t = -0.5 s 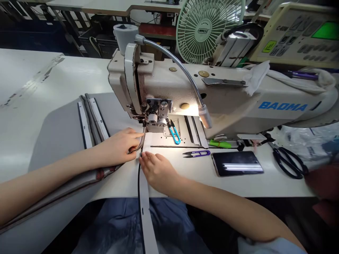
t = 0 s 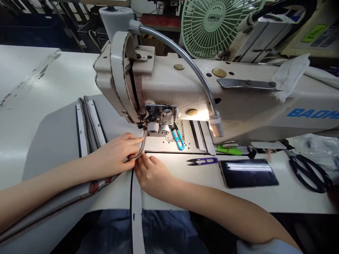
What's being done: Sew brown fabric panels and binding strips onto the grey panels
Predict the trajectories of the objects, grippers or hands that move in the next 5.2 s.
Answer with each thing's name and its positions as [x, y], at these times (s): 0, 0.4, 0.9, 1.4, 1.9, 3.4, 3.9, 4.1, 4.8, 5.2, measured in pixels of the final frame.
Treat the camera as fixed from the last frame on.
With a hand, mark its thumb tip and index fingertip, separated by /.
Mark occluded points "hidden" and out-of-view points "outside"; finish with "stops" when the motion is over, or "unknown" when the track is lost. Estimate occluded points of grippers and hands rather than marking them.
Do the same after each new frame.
grey and brown seat cover assembly: [77, 152] [78, 152] [78, 152] [79, 151] [76, 150] [75, 157] [75, 149] [77, 144] [81, 132] [80, 127]
white binding strip with black edge: [137, 201] [137, 201] [137, 204] [138, 204] [138, 205] [139, 183] [136, 181] [137, 182] [135, 184] [136, 177]
left hand: [134, 155]/[129, 161] [136, 156]/[131, 162] [138, 155]/[134, 159] [140, 149]/[136, 154] [140, 148]/[139, 152] [139, 146]/[140, 144] [142, 144]/[144, 139] [139, 149]/[142, 140] [136, 153]/[143, 142] [136, 154]/[143, 140]
right hand: [139, 169]/[135, 161] [139, 171]/[135, 163] [139, 167]/[138, 163] [141, 164]/[138, 156] [140, 164]/[139, 155] [144, 156]/[142, 152] [142, 161]/[141, 159] [141, 163]/[139, 156] [140, 167]/[138, 163] [141, 163]/[140, 159]

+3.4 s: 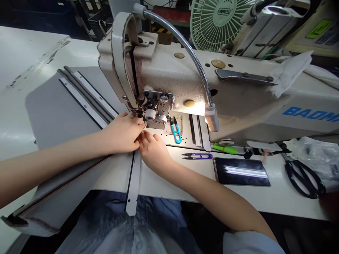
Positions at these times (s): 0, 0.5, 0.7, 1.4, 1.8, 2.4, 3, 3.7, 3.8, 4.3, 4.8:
grey and brown seat cover assembly: [77, 138] [77, 131] [80, 125] [84, 115] [83, 111] [82, 106] [86, 101] [88, 88] [89, 84] [90, 79] [92, 78]
left hand: [138, 135]/[139, 133] [141, 133]/[143, 129] [137, 138]/[141, 130] [135, 142]/[142, 132] [134, 142]/[142, 130] [138, 138]/[143, 132] [139, 136]/[137, 140] [136, 130]/[142, 133] [137, 128]/[141, 132] [137, 126]/[142, 129] [138, 126]/[139, 131]
right hand: [142, 146]/[140, 141] [139, 150]/[139, 148] [138, 151]/[137, 145] [137, 155]/[136, 151] [138, 151]/[138, 148] [138, 150]/[138, 149] [140, 146]/[139, 148] [145, 139]/[144, 135] [145, 138]/[143, 133] [147, 133]/[142, 132] [145, 134]/[138, 135]

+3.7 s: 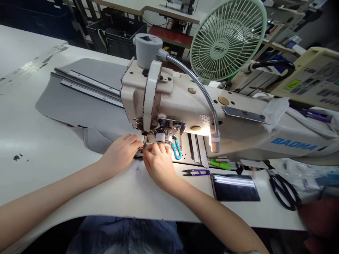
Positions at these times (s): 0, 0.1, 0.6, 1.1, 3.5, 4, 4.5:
grey and brown seat cover assembly: [90, 102] [92, 98] [94, 94] [97, 92] outside hidden outside
left hand: [136, 146]/[141, 148] [137, 143]/[141, 147] [137, 141]/[141, 144] [138, 142]/[139, 146] outside unknown
right hand: [145, 155]/[143, 150] [144, 154]/[143, 148] [147, 149]/[141, 147] [146, 151]/[139, 151] [114, 224]/[112, 184] unknown

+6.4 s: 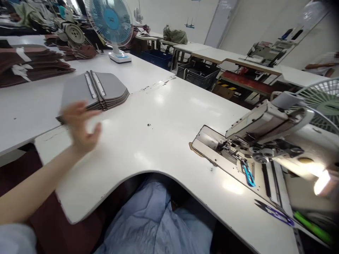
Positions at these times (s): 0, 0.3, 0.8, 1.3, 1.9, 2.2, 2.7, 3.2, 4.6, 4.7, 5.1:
curved brown fabric panel: hidden hidden hidden hidden outside [184, 186] [171, 154] [165, 148] [159, 160] [156, 165] [148, 170]
left hand: [118, 124]/[119, 117] [188, 158]/[201, 165] unknown

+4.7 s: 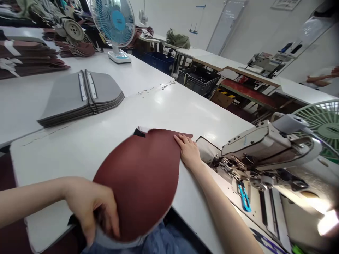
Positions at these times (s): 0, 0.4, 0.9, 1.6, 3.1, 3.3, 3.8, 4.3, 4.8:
curved brown fabric panel: [140, 182] [133, 184] [138, 184] [166, 223] [177, 222] [177, 224] [176, 214] stops
grey panel with two white strips: [85, 90] [85, 90] [90, 97] [170, 153] [182, 156] [183, 156] [183, 155] stops
left hand: outside/[119, 239] [115, 105]/[108, 100] [114, 76]/[107, 75] [195, 180]/[205, 178] [201, 184]/[214, 179] [201, 186]/[214, 180] [197, 183]/[214, 180] [199, 181]/[213, 177] [200, 182]/[215, 179]
right hand: [180, 145]/[174, 135] [175, 150]/[171, 140] [177, 160]/[176, 145] [195, 199]/[188, 185] [200, 202]/[198, 187] [200, 203]/[198, 188] [200, 203]/[196, 188] [202, 202]/[196, 186] [200, 206]/[197, 187]

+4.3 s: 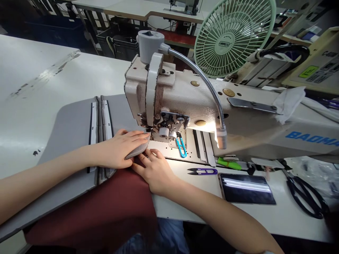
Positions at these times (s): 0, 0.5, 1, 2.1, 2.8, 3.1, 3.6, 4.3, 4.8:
curved brown fabric panel: [106, 212] [104, 212] [104, 214] [110, 205] [102, 200] [92, 201] [84, 195] [91, 179] [98, 186]
grey panel with two white strips: [87, 143] [88, 143] [86, 144] [92, 132] [92, 121] [96, 122] [92, 120] [89, 116] [96, 121]
left hand: [131, 158]/[148, 143] [132, 158]/[149, 144] [133, 157]/[146, 149] [138, 145]/[145, 139] [129, 147]/[142, 138] [137, 146]/[144, 140] [144, 146]/[140, 147] [150, 138]/[146, 139] [122, 158]/[125, 158]
right hand: [141, 175]/[131, 164] [141, 178]/[133, 164] [140, 175]/[134, 163] [153, 162]/[142, 147] [148, 174]/[137, 157] [144, 164]/[137, 150] [137, 171]/[131, 154] [133, 164]/[129, 152] [129, 189]/[120, 178]

